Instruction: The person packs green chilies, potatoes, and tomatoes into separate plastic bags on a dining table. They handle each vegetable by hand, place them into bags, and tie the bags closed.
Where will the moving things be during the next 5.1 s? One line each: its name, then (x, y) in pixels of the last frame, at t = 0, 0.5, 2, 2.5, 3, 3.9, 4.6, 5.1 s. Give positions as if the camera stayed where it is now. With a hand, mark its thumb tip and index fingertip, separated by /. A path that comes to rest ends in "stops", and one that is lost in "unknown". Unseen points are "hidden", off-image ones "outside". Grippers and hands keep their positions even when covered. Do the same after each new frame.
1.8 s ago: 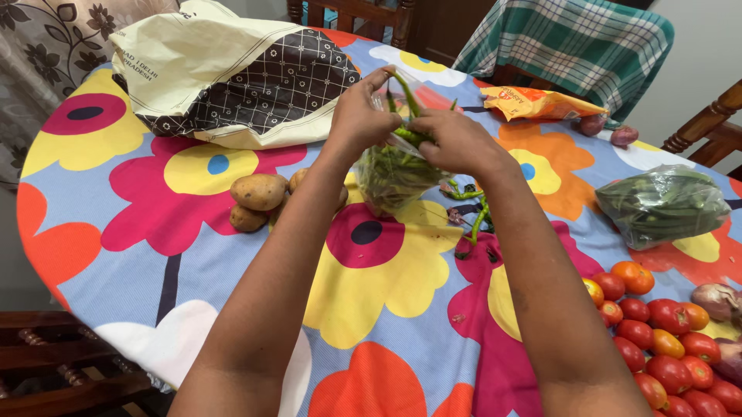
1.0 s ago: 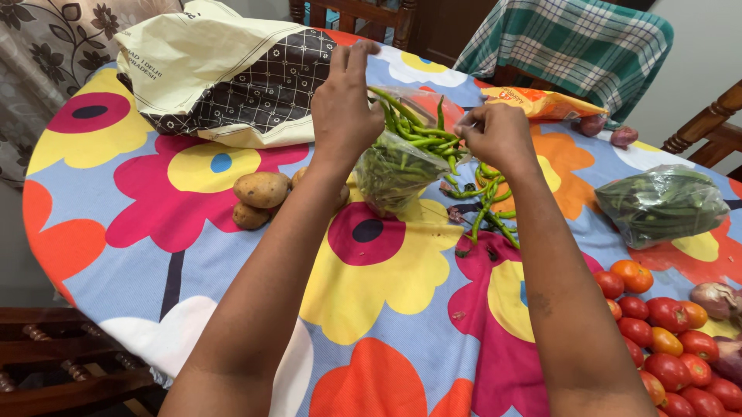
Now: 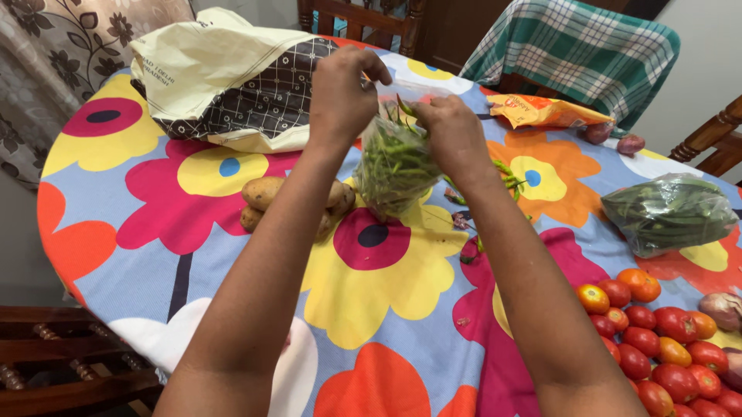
clear plastic bag of green chilies: (397, 159) (400, 159) (585, 189) (567, 196) (583, 183) (585, 188) (601, 192) (601, 192)
large bunch of green chilies: (503, 183) (503, 183) (503, 183) (503, 183) (503, 183) (503, 183) (503, 183) (495, 163)
left hand: (369, 83)/(383, 77) (363, 92)/(382, 90) (591, 143)/(599, 116) (582, 147)/(590, 116) (568, 237)/(546, 153) (568, 237)/(550, 152) (432, 186)/(433, 171) (413, 164)/(412, 141)
right hand: (428, 129)/(413, 114) (459, 122)/(483, 134) (665, 171)/(663, 164) (562, 192)/(601, 145) (581, 177)/(608, 157) (583, 171)/(626, 140) (483, 222)/(502, 218) (463, 185)/(476, 181)

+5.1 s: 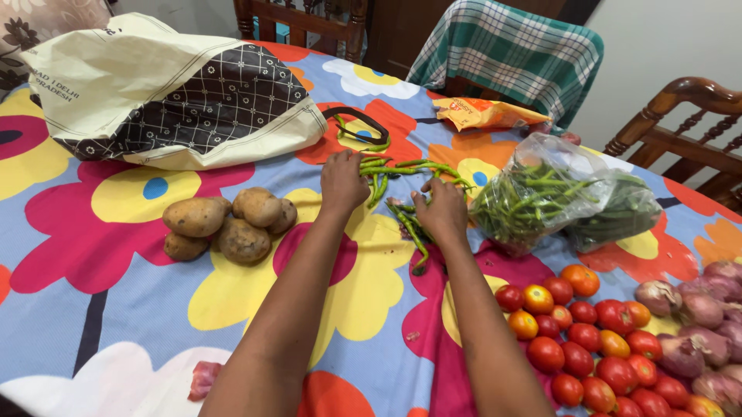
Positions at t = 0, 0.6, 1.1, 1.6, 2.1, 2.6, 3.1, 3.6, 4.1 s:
large bunch of green chilies: (403, 191) (421, 189) (417, 175) (423, 176) (432, 182) (434, 186) (447, 189) (408, 226) (407, 231)
left hand: (363, 176)/(360, 153) (393, 216)/(400, 198) (347, 139)/(341, 140) (362, 152)/(358, 156) (383, 156)/(377, 152) (407, 175)/(407, 173) (453, 193)/(457, 184) (412, 228)/(423, 201) (374, 255)/(392, 199)
right hand: (413, 195)/(426, 190) (428, 192)/(432, 194) (429, 192)/(431, 195) (426, 192)/(430, 195) (431, 189)/(433, 194) (429, 189)/(431, 196) (461, 184)/(458, 193) (450, 184)/(442, 187) (406, 237)/(427, 221)

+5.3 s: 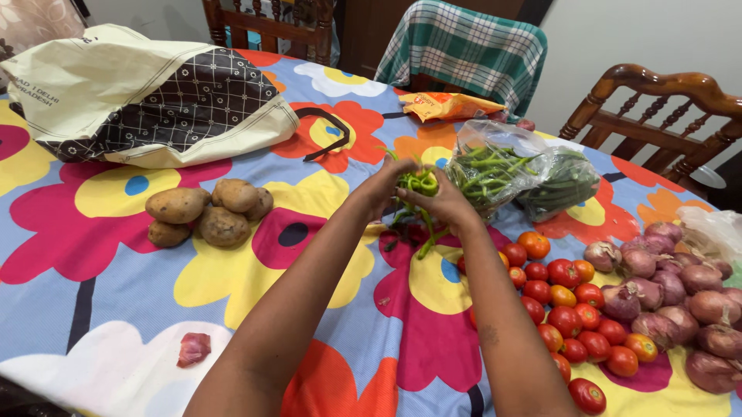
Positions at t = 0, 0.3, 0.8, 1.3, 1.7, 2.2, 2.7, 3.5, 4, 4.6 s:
clear plastic bag of green chilies: (492, 168) (492, 168) (492, 168) (479, 175) (494, 180) (474, 185) (476, 178) (474, 180) (478, 180) (483, 175)
large bunch of green chilies: (419, 185) (426, 175) (437, 171) (532, 115) (575, 78) (493, 139) (498, 138) (478, 142) (488, 148) hidden
left hand: (415, 165)/(410, 163) (417, 138)/(426, 156) (415, 139)/(431, 170) (458, 115)/(458, 112) (483, 121)/(480, 121) (474, 149)/(475, 120) (463, 131)/(492, 100) (476, 124)/(475, 100) (455, 134)/(471, 136) (455, 139)/(477, 117)
right hand: (403, 195)/(420, 172) (412, 194)/(429, 155) (427, 182)/(435, 165) (520, 137)/(528, 109) (553, 93)/(568, 79) (491, 169)/(487, 147) (518, 173)/(502, 156) (498, 159)/(485, 137) (506, 160)/(502, 140) (524, 133)/(524, 132)

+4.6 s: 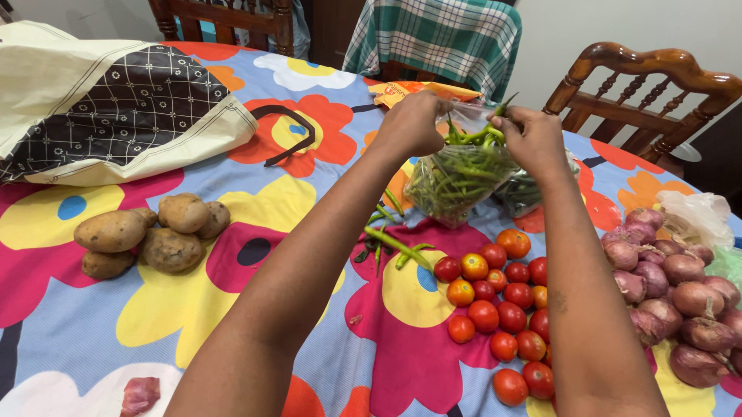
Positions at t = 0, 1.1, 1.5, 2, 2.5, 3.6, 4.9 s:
clear plastic bag of green chilies: (458, 171) (454, 171) (453, 156) (432, 170) (453, 163) stops
small bunch of green chilies: (399, 248) (399, 248) (399, 248) (399, 248) (399, 248) (368, 272) (358, 275)
left hand: (427, 135)/(449, 110) (418, 127)/(434, 119) (427, 118)/(432, 85) (412, 130)/(400, 120) (419, 133)/(412, 117) (413, 149)/(412, 118) (413, 144)/(413, 93)
right hand: (500, 125)/(499, 124) (487, 150)/(489, 135) (510, 128)/(510, 128) (464, 156)/(463, 138) (381, 209)/(390, 201) (403, 254)/(407, 238) (376, 265)/(393, 253)

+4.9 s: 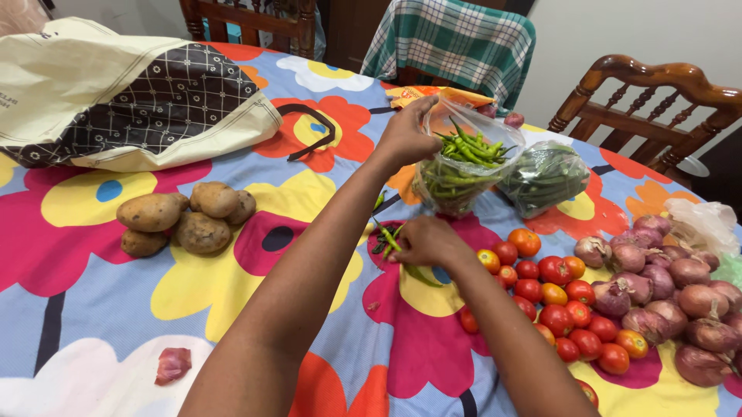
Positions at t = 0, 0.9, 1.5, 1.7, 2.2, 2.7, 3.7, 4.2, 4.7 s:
clear plastic bag of green chilies: (466, 161) (455, 169) (451, 167) (451, 168) (450, 169) (451, 168) (447, 169) (449, 167) (461, 172)
small bunch of green chilies: (401, 249) (468, 135) (456, 138) (456, 138) hidden hidden hidden hidden hidden
few green chilies: (379, 200) (379, 200) (379, 200) (386, 187) (386, 179) (402, 153) (397, 151) (430, 76) (495, 124)
left hand: (435, 144)/(435, 96) (436, 146)/(439, 96) (422, 132)/(419, 113) (390, 185)/(374, 179) (368, 205)/(359, 182) (393, 178)/(383, 129) (391, 168)/(379, 162) (416, 89)/(405, 83) (463, 141)/(466, 131)
right hand: (394, 259)/(410, 248) (474, 157)/(473, 142) (452, 159)/(454, 128) (448, 155)/(454, 125) (445, 158)/(453, 130) (443, 160)/(452, 134) (439, 166)/(447, 136) (439, 168)/(458, 133) (469, 181)/(485, 130)

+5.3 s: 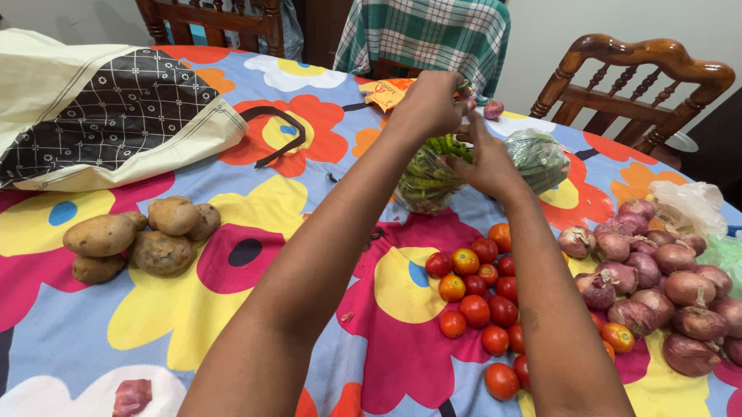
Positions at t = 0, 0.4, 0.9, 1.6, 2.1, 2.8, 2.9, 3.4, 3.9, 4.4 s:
clear plastic bag of green chilies: (432, 171) (437, 173) (433, 172) (424, 170) (420, 172) (424, 164) (424, 163) (383, 162) (366, 190) (375, 167)
left hand: (471, 105)/(458, 98) (446, 122)/(444, 104) (467, 30)/(466, 28) (425, 130)/(420, 119) (390, 120)/(399, 116) (390, 114)/(395, 112) (385, 111)/(390, 108) (334, 77)/(337, 74) (353, 169)/(353, 135) (340, 114)/(327, 106)
right hand: (445, 162)/(462, 113) (447, 158)/(464, 118) (446, 141)/(450, 136) (438, 146)/(442, 131) (425, 151)/(426, 136) (446, 142)/(439, 128) (457, 157)/(454, 138) (440, 131)/(444, 125) (407, 134)/(420, 135) (437, 114)/(443, 110)

